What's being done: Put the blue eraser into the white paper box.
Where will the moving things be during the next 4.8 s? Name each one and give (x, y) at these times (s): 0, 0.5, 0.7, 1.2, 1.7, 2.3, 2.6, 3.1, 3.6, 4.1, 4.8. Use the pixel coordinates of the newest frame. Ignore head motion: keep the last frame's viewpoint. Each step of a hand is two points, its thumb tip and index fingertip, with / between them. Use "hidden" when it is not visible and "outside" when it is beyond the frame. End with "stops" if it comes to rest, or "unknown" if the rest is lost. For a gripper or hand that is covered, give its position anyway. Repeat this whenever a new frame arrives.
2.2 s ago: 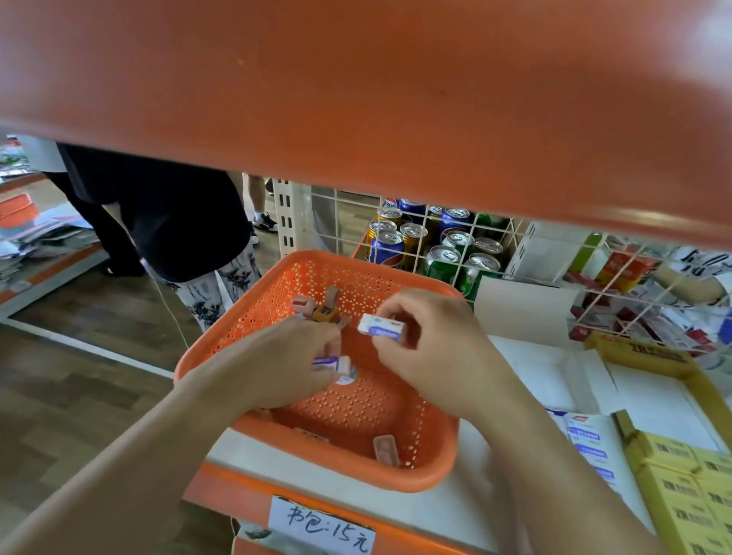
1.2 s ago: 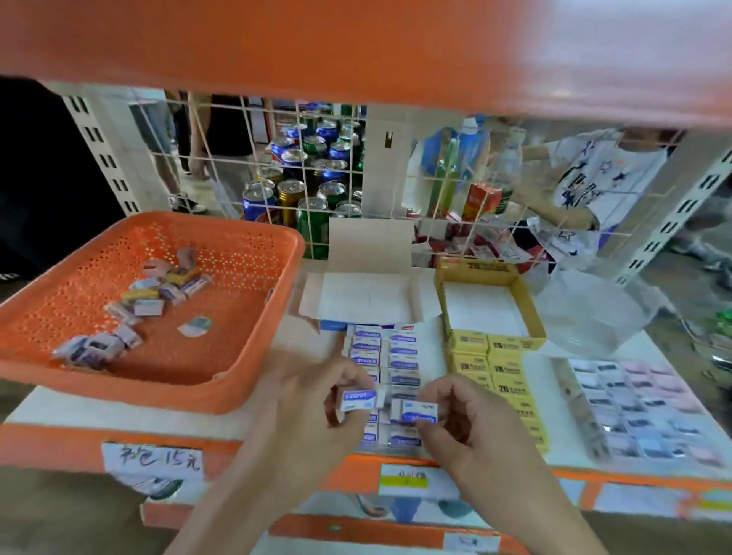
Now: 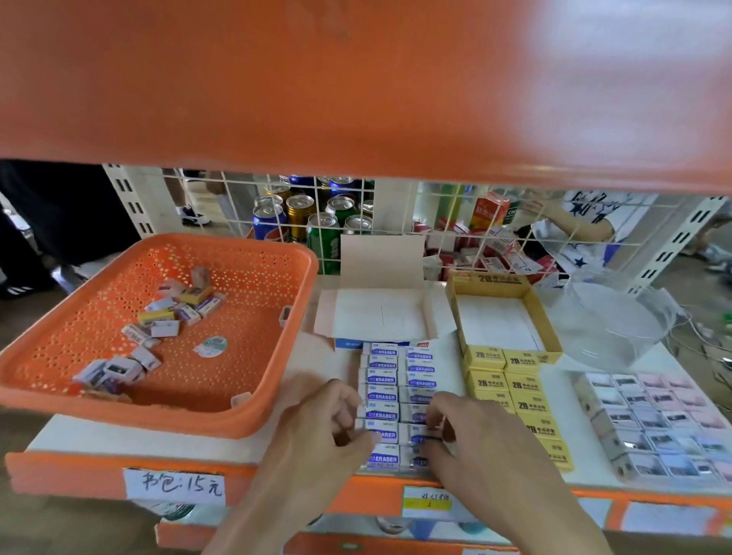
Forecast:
blue and white eraser: (209, 304) (209, 304) (209, 304) (209, 304) (207, 294) (205, 282) (203, 276) (268, 287) (374, 414) (384, 453) (380, 449)
blue and white eraser: (188, 314) (188, 314) (188, 314) (188, 314) (201, 305) (219, 294) (229, 288) (303, 299) (415, 425) (427, 452) (430, 450)
left hand: (379, 431)/(366, 414) (391, 395)/(383, 372) (353, 376)/(348, 353) (125, 327)/(128, 319) (143, 367)/(150, 348) (164, 314)/(189, 304) (184, 320)/(192, 303) (271, 290)/(272, 282) (388, 422)/(403, 410) (396, 465)/(400, 446) (391, 462)/(387, 435)
right hand: (415, 425)/(416, 411) (416, 393)/(413, 374) (378, 369)/(372, 334) (209, 334)/(215, 321) (227, 338)/(205, 310) (223, 313)/(226, 300) (216, 286)/(228, 290) (289, 306)/(272, 287) (417, 400)/(420, 408) (426, 455)/(432, 443) (422, 451)/(442, 435)

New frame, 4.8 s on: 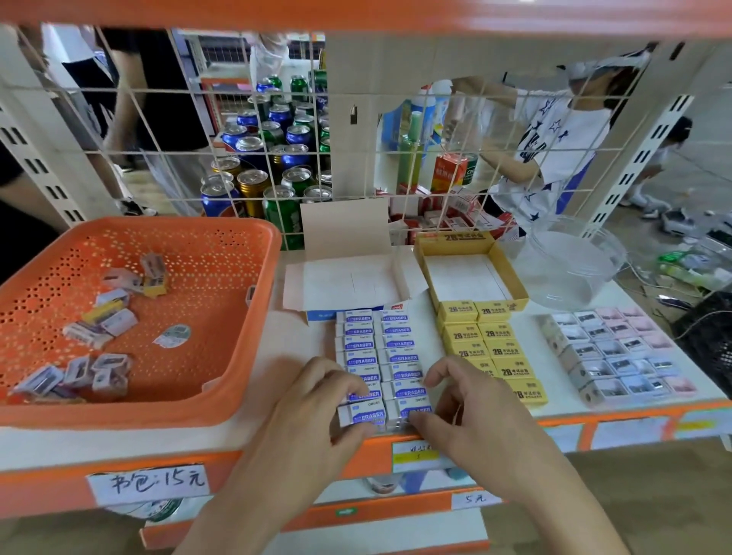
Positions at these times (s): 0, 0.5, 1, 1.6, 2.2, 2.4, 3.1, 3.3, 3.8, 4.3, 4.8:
blue and white eraser: (364, 414) (360, 393) stops
blue and white eraser: (413, 407) (400, 391) stops
white pencil sharpener: (110, 382) (110, 382) (114, 380) (118, 377) (132, 285) (235, 272) (566, 291) (588, 297) (615, 315) (639, 337) (663, 358)
white pencil sharpener: (212, 385) (212, 385) (212, 385) (213, 332) (215, 266) (307, 282) (616, 289) (634, 296) (640, 310) (674, 327) (693, 347)
left hand: (376, 425)/(370, 399) (378, 406)/(369, 371) (145, 332)/(136, 323) (129, 384)/(127, 364) (170, 302)/(156, 287) (257, 288)/(264, 271) (568, 294)/(577, 287) (594, 299)/(595, 286) (625, 315)/(616, 299) (681, 353)/(670, 331) (675, 356)/(671, 337)
right hand: (405, 409)/(424, 390) (399, 365)/(400, 341) (243, 317)/(235, 294) (199, 372)/(189, 359) (206, 272)/(197, 268) (304, 297)/(303, 286) (606, 302)/(614, 285) (625, 310)/(631, 295) (632, 320)/(640, 312) (664, 337)/(677, 329) (683, 356)/(694, 347)

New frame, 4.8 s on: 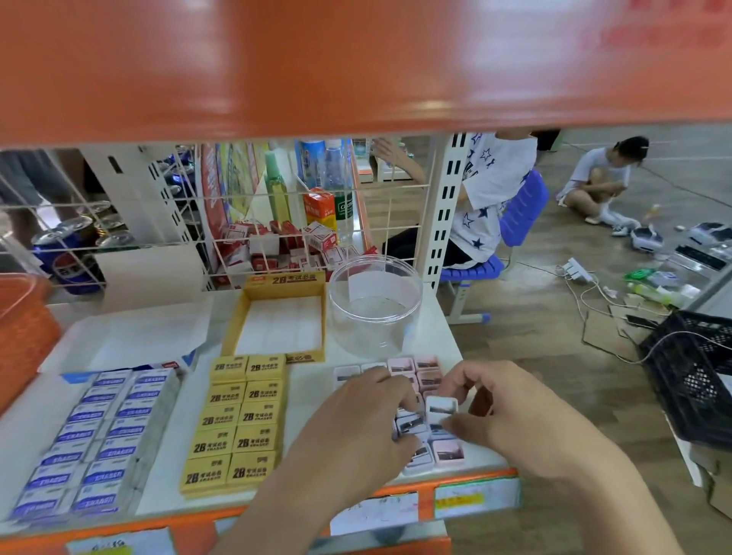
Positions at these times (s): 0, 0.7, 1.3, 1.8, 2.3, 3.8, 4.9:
white pencil sharpener: (409, 423) (391, 418) (377, 427) (382, 440) (357, 436) stops
white pencil sharpener: (441, 410) (429, 453) (420, 452) (419, 451) (388, 431) stops
white pencil sharpener: hidden hidden hidden hidden hidden outside (332, 373)
pale blue pencil sharpener: hidden hidden hidden hidden hidden outside (423, 360)
left hand: (427, 420)/(426, 396) (408, 408)/(416, 413) (400, 425)/(390, 422) (414, 454)/(407, 418) (340, 389)/(339, 367) outside (350, 377)/(354, 355)
right hand: (438, 419)/(446, 409) (431, 468)/(431, 449) (420, 463)/(431, 441) (413, 461)/(424, 438) (367, 379)/(362, 374) outside (402, 376)/(396, 374)

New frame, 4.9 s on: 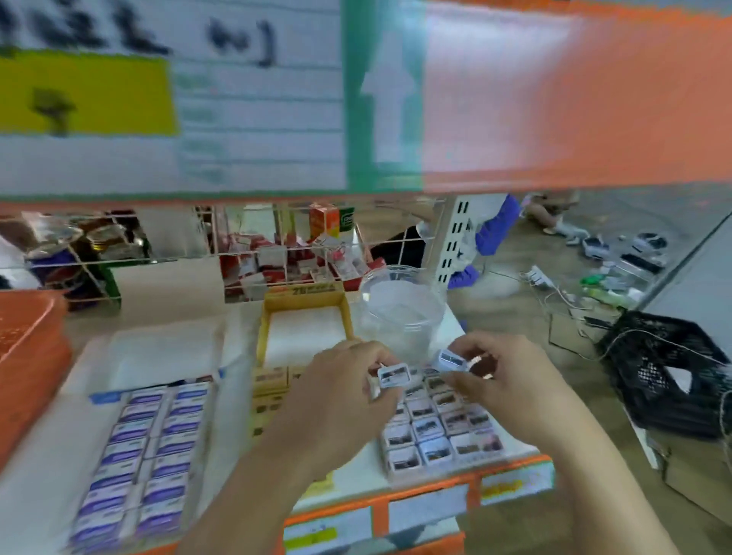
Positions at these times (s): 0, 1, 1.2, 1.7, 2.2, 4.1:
white pencil sharpener: (393, 375) (457, 417) (464, 420) (472, 441) (467, 443) hidden
pale blue pencil sharpener: (451, 362) (484, 416) (485, 415) (494, 432) (494, 437) hidden
left hand: (413, 377)/(412, 357) (475, 414)/(471, 386) (485, 423)/(480, 397) (507, 443)/(495, 390) (482, 448)/(476, 385) outside
right hand: (447, 376)/(446, 373) (488, 432)/(493, 417) (493, 433)/(500, 412) (500, 430)/(506, 427) (496, 440)/(509, 436) outside

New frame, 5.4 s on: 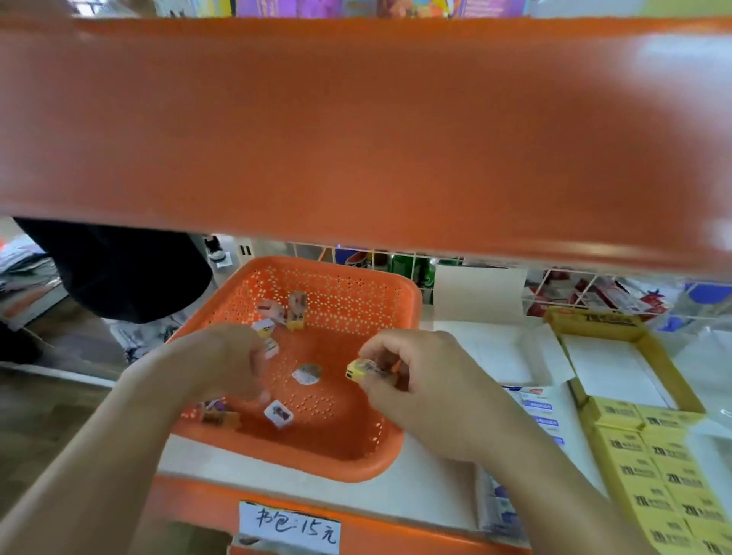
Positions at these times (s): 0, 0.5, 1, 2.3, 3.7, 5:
yellow 2B eraser: (221, 419) (225, 401) (230, 383) outside outside hidden
yellow 2B eraser: (366, 371) (302, 369) (318, 358) (703, 422) (675, 444) hidden
right hand: (359, 369)/(356, 372) (291, 369)/(290, 368) (311, 363)/(304, 355) (721, 407)/(705, 412) (680, 442)/(654, 408) (335, 366)/(334, 342)

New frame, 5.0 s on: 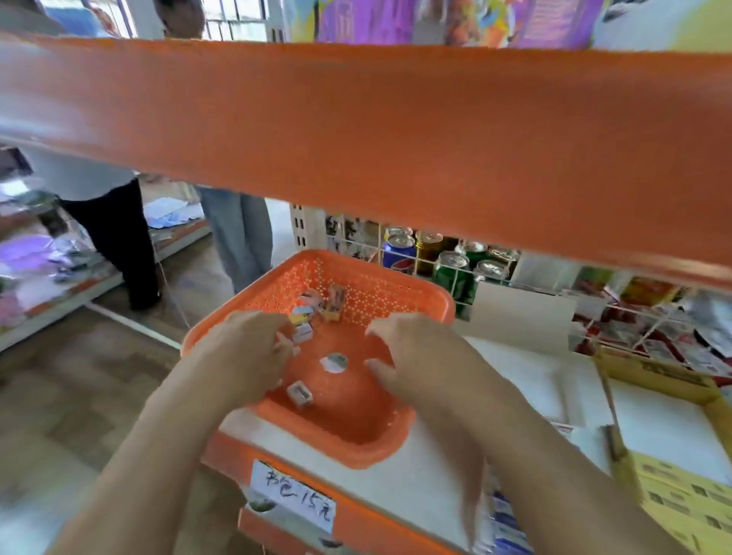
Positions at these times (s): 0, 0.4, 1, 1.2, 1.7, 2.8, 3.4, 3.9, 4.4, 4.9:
yellow 2B eraser: (299, 319) (306, 316) (319, 311) (358, 312) (581, 406) outside outside (694, 545) (710, 543) (700, 545)
yellow 2B eraser: (331, 314) (337, 312) (348, 309) (397, 308) (644, 427) outside outside stops
left hand: (293, 340)/(297, 331) (286, 324)/(310, 302) (323, 310)/(337, 302) (361, 337)/(380, 299) (604, 451)/(592, 397) outside/(716, 547) outside/(680, 533) outside/(678, 517) outside/(693, 503) (684, 493)/(663, 446)
right hand: (359, 355)/(364, 334) (339, 330)/(323, 305) (341, 307)/(334, 288) (385, 314)/(373, 292) (620, 446)/(617, 392) outside outside outside outside (713, 497)/(705, 449)

